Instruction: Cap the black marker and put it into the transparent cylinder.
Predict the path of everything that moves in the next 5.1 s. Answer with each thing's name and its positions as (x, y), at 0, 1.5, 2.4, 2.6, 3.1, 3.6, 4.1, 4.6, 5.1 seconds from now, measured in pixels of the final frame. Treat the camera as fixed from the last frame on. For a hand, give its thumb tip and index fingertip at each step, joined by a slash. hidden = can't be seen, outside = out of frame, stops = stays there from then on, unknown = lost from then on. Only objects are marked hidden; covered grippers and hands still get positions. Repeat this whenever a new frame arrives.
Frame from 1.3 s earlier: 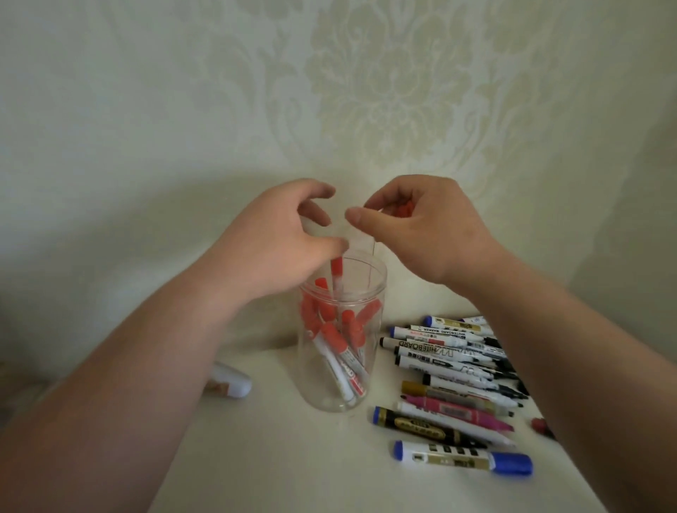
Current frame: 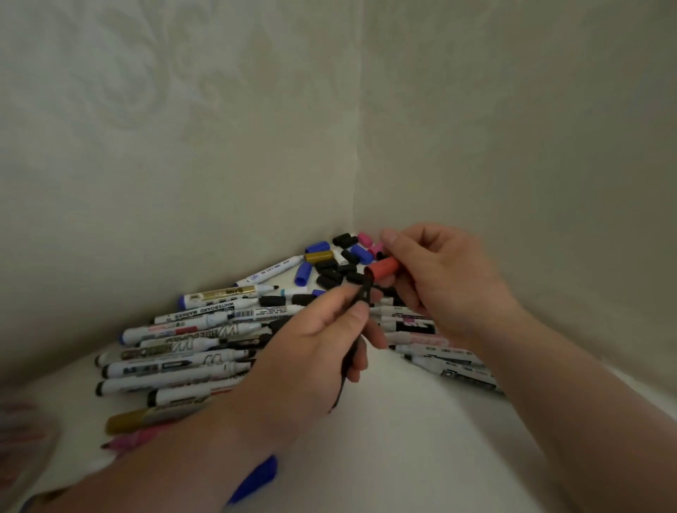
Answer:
black marker with red end: (350, 341) (333, 341) (354, 358) (350, 354) (349, 332) (378, 280) outside outside hidden
red marker cap: (383, 269) (332, 294) (349, 277) (348, 273) (349, 250) (418, 223) outside hidden hidden
orange-red marker cap: hidden (386, 293) (402, 274) (389, 283) (403, 276) hidden hidden hidden hidden
left hand: (358, 303)/(387, 293) (311, 253)/(369, 327) (355, 283)/(380, 306) (356, 282)/(379, 301) (354, 269)/(375, 275) (328, 302)/(341, 328) (205, 371)/(173, 415) (215, 366)/(169, 412) (329, 294)/(279, 329)
right hand: (385, 231)/(386, 256) (351, 303)/(314, 261) (392, 243)/(376, 230) (382, 250)/(359, 239) (367, 278)/(363, 277) (382, 252)/(379, 251) outside (57, 161)/(55, 155) (463, 236)/(452, 234)

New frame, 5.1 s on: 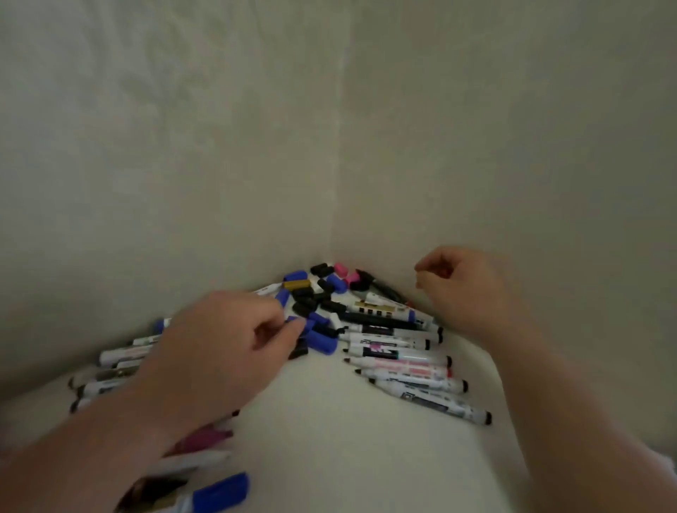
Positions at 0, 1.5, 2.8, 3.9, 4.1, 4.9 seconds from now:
orange-red marker cap: hidden hidden (344, 288) (337, 286) (322, 295) (312, 320)
black printed marker with red end: (385, 290) (365, 287) (290, 312) (272, 322) (271, 324) (274, 342)
left hand: (301, 318)/(255, 349) (416, 502)/(408, 508) (280, 315)/(297, 293) (269, 323)/(276, 299) (270, 321)/(276, 300) (290, 332)/(296, 307)
right hand: (423, 271)/(414, 268) (376, 299)/(369, 286) (324, 283)/(324, 271) (335, 276)/(336, 264) (324, 282)/(330, 286) (313, 332)/(305, 319)

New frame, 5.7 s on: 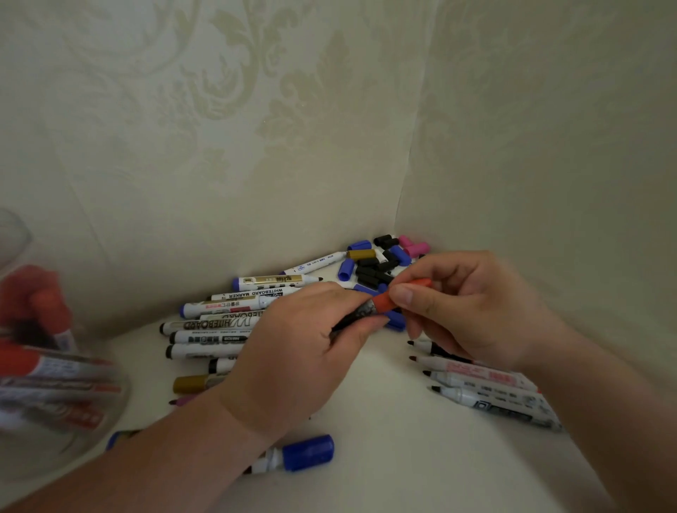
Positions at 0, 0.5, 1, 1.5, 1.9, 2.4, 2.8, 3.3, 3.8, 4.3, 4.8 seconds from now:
orange-red marker cap: (400, 295) (411, 234) outside hidden hidden hidden hidden hidden hidden hidden hidden
black printed marker with red end: (353, 316) (353, 270) outside hidden hidden hidden hidden hidden hidden hidden hidden
white marker with blue end: (264, 461) (264, 461) (264, 461) (264, 461) (264, 461) (264, 461) (264, 461) (264, 458) (263, 456) (263, 469) (263, 484)
blue marker cap: (308, 453) (308, 453) (308, 453) (308, 453) (308, 453) (308, 453) (308, 453) (364, 451) (367, 416) (370, 389) (376, 407)
pair of white markers with black ends: (494, 399) (494, 399) (494, 399) (494, 399) (494, 399) (494, 399) (494, 399) (494, 399) (519, 449) (527, 410) (486, 399)
white marker with red label: (476, 372) (476, 372) (476, 372) (476, 372) (476, 372) (476, 372) (481, 377) (460, 375) (450, 367) stops
left hand: (380, 309)/(373, 305) (344, 270)/(337, 261) (209, 302)/(216, 324) (234, 324)/(238, 349) (319, 339)/(320, 349) (356, 239)/(356, 243) (353, 316)/(346, 312) (377, 472)/(358, 344) (447, 485)/(446, 458) (479, 412)/(471, 426) (264, 318)/(263, 321)
right hand: (399, 291)/(388, 301) (399, 228)/(387, 241) outside outside (413, 230)/(415, 235) (441, 345)/(451, 342) (441, 365)/(455, 366) (424, 365)/(441, 362) (407, 338)/(421, 334) (426, 315)/(439, 321) (381, 325)/(389, 332)

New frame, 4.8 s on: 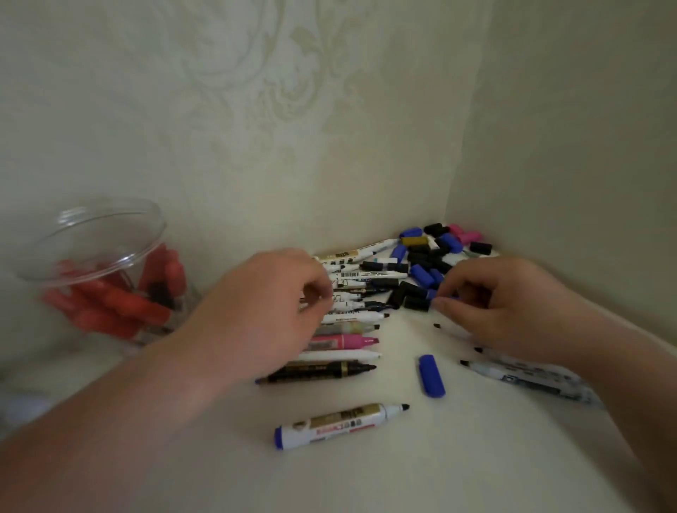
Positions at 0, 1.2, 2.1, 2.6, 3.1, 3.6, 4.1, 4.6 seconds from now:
pink highlighter: (338, 342) (344, 228) (421, 237) (411, 235) (431, 246) (452, 261) (442, 275) (431, 264)
large pink cap: (471, 238) (471, 238) (471, 238) (462, 234) (501, 196) (506, 245) (482, 264) (466, 254)
white marker with blue end: (336, 425) (326, 425) (376, 369) (376, 369) (376, 369) (376, 369) hidden hidden
left hand: (333, 291)/(332, 294) (344, 232)/(343, 232) (416, 250)/(420, 232) (419, 247)/(424, 231) (439, 251)/(435, 223) (456, 266)/(453, 235) (455, 272)/(445, 259) (446, 259)/(437, 241)
right hand: (436, 302)/(444, 308) (329, 424)/(356, 417) (462, 265)/(477, 276) (471, 236)/(463, 235) (488, 193)/(477, 196) (501, 257)/(492, 241) (479, 274)/(466, 260) (465, 262)/(457, 227)

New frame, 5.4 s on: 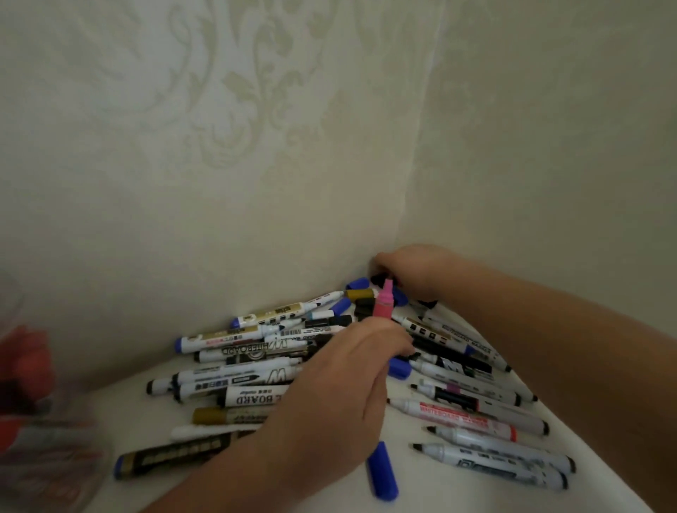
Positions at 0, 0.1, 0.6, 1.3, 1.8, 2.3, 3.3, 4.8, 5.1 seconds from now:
pink highlighter: (383, 307) (394, 311) (405, 321) (406, 320) (401, 337) (402, 339) (391, 313) (23, 384) (23, 384)
small pink cap: (431, 265) (436, 263) (463, 249) (452, 283) (406, 322) (409, 313) (434, 267) (25, 361) (25, 361)
white marker with blue end: (315, 489) (315, 489) (315, 489) (315, 489) (315, 489) (315, 489) (315, 489) (254, 502) (279, 494)
left hand: (386, 366)/(419, 339) (386, 377)/(426, 353) (382, 385)/(411, 378) (387, 381)/(418, 381) (399, 382)/(412, 389) (399, 378)/(415, 393) (278, 306)/(295, 301) (270, 485)/(268, 420) (281, 481)/(274, 454)
right hand: (401, 282)/(381, 269) (396, 283)/(378, 272) (468, 232)/(446, 251) (465, 261)/(443, 283) (412, 313)/(397, 326) (400, 322)/(406, 337) (423, 267)/(445, 252) outside/(34, 204) (382, 280)/(384, 294)

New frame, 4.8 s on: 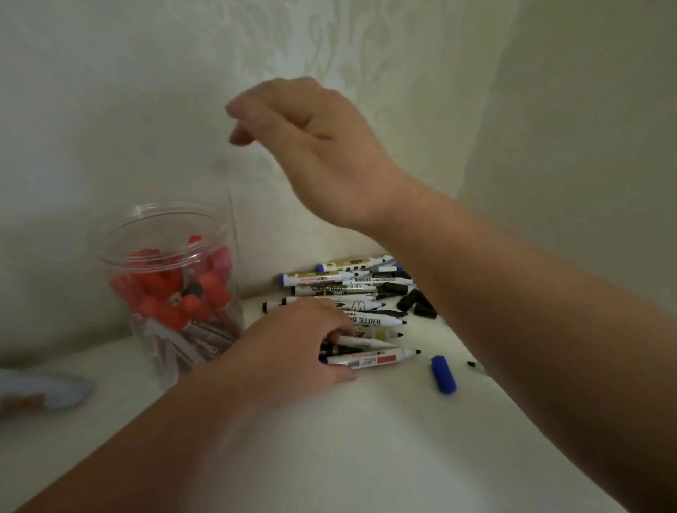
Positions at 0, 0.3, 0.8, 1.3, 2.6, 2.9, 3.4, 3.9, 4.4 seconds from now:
white marker with blue end: (367, 360) (381, 356) (397, 292) (420, 267) (430, 364) (416, 362) (412, 354) (432, 347) hidden
blue marker cap: (443, 374) (443, 374) (446, 363) (479, 284) (452, 325) (434, 337) (444, 339) (444, 339) hidden
pair of white markers with black ends: (536, 379) (536, 379) (536, 379) (536, 379) (536, 379) (536, 379) (536, 379) (516, 369) (499, 320)
white marker with red label: (507, 343) (507, 343) (507, 343) (507, 343) hidden hidden (505, 338) (485, 331) (485, 331)
left hand: (364, 367)/(359, 329) (374, 363)/(363, 352) (380, 302)/(380, 305) (414, 281)/(429, 267) (441, 363)/(428, 361) (436, 360)/(418, 335) (438, 374)/(423, 348) (444, 357)/(431, 353) (495, 339)/(480, 329)
right hand: (250, 105)/(250, 156) (453, 228)/(453, 241) (430, 385)/(437, 354) (477, 290)/(468, 277) (448, 337)/(452, 320) (442, 343)/(433, 328) (548, 354)/(556, 343) (518, 382)/(537, 362) (490, 324)/(480, 321)

